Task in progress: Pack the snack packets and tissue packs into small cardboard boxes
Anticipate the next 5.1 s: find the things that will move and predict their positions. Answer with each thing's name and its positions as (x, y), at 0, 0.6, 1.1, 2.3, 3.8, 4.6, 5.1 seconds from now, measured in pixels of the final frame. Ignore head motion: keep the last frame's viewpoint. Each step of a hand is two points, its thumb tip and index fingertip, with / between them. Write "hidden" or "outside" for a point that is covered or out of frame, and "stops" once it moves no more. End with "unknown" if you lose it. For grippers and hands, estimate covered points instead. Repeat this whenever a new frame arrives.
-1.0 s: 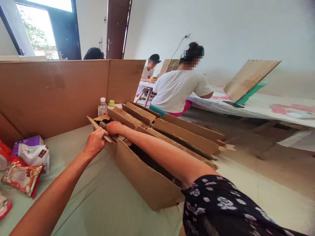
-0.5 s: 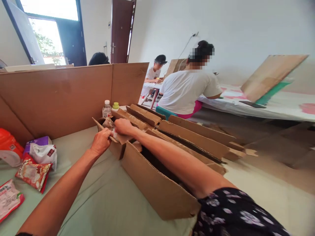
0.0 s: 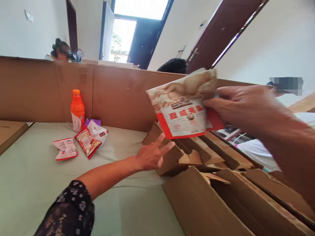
white and red nut snack packets: (183, 106) (72, 135) stops
red snack packet with white sachets: hidden hidden hidden (226, 176) (143, 150) (111, 123) (111, 123)
small open cardboard box: (212, 206) (212, 206) (212, 206) (231, 221) (229, 216) stops
left hand: (163, 160)/(171, 147) (78, 146)/(82, 136) unknown
right hand: (205, 102)/(207, 111) (118, 119)/(117, 121) outside (256, 190)/(266, 200) (157, 144)/(161, 151) (255, 145)/(238, 144) (223, 147)/(207, 142)

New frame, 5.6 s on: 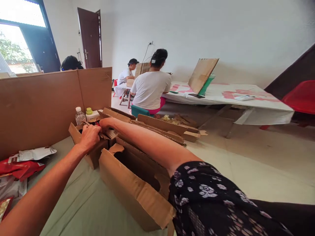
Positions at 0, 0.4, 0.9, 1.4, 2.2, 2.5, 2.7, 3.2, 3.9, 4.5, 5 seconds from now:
red snack packet with white sachets: hidden (100, 126) (94, 112) (3, 152) hidden hidden hidden hidden hidden hidden hidden
purple tissue pack: hidden hidden hidden hidden hidden hidden hidden (137, 129) (136, 128) (135, 125) (142, 112)
left hand: (103, 137)/(101, 132) (104, 137)/(101, 132) (106, 138)/(103, 132) (58, 222)/(61, 215) (106, 154)/(111, 151) (142, 132)/(149, 123) (146, 132)/(144, 127) (144, 133)/(140, 129) (144, 133)/(141, 128) (144, 133)/(141, 128) (146, 135)/(143, 129)
right hand: (94, 128)/(95, 125) (102, 130)/(103, 126) (97, 106)/(102, 108) (18, 136)/(19, 137) (163, 121)/(160, 124) (163, 131)/(153, 132) (162, 127)/(155, 130) (145, 134)/(142, 127) (143, 132)/(144, 127) (140, 130)/(141, 126) (146, 112)/(154, 105)

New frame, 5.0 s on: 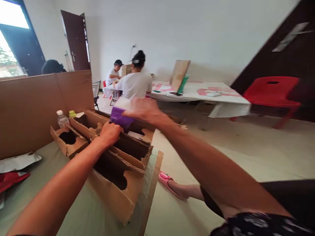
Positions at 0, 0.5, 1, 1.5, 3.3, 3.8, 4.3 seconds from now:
purple tissue pack: (121, 115) (15, 209) stops
right hand: (119, 115)/(127, 108) (118, 124)/(120, 125) (119, 118)/(125, 110) (93, 104)/(91, 105) unknown

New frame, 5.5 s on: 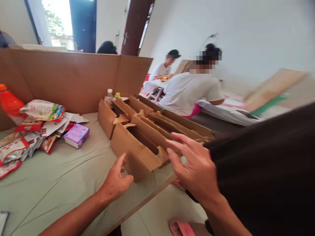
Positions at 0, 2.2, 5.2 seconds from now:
purple tissue pack: (3, 222) (3, 222) (38, 169)
small open cardboard box: (138, 149) (111, 184) (42, 193)
left hand: (130, 178)/(127, 154) (19, 204)/(10, 182) (17, 234)/outside
right hand: (167, 150)/(162, 143) (115, 192)/(111, 189) (58, 172)/(59, 136)

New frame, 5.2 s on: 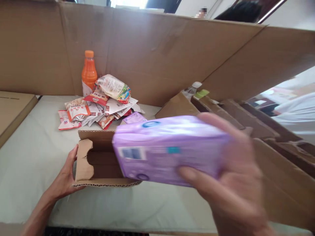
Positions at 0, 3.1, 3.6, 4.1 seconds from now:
purple tissue pack: (134, 119) (141, 122) (150, 139) (194, 129)
purple tissue pack: (172, 151) (100, 158) stops
small open cardboard box: (106, 159) hidden (106, 156) (115, 156)
right hand: (176, 161)/(192, 117) (148, 127)/(148, 118) (151, 146)/(149, 132) (195, 132)/(181, 117)

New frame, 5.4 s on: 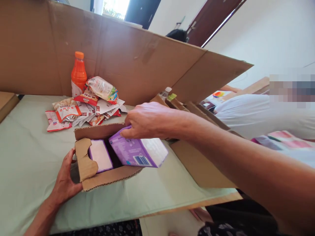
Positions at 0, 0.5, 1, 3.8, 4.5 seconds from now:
purple tissue pack: (138, 149) (125, 155) (123, 156) (143, 154) (125, 153)
small open cardboard box: (108, 157) (112, 158) (114, 162) (104, 157) (105, 150)
right hand: (123, 133)/(133, 135) (108, 135)/(118, 136) (110, 151)/(120, 143) (133, 134)/(120, 139) (117, 158)/(125, 160)

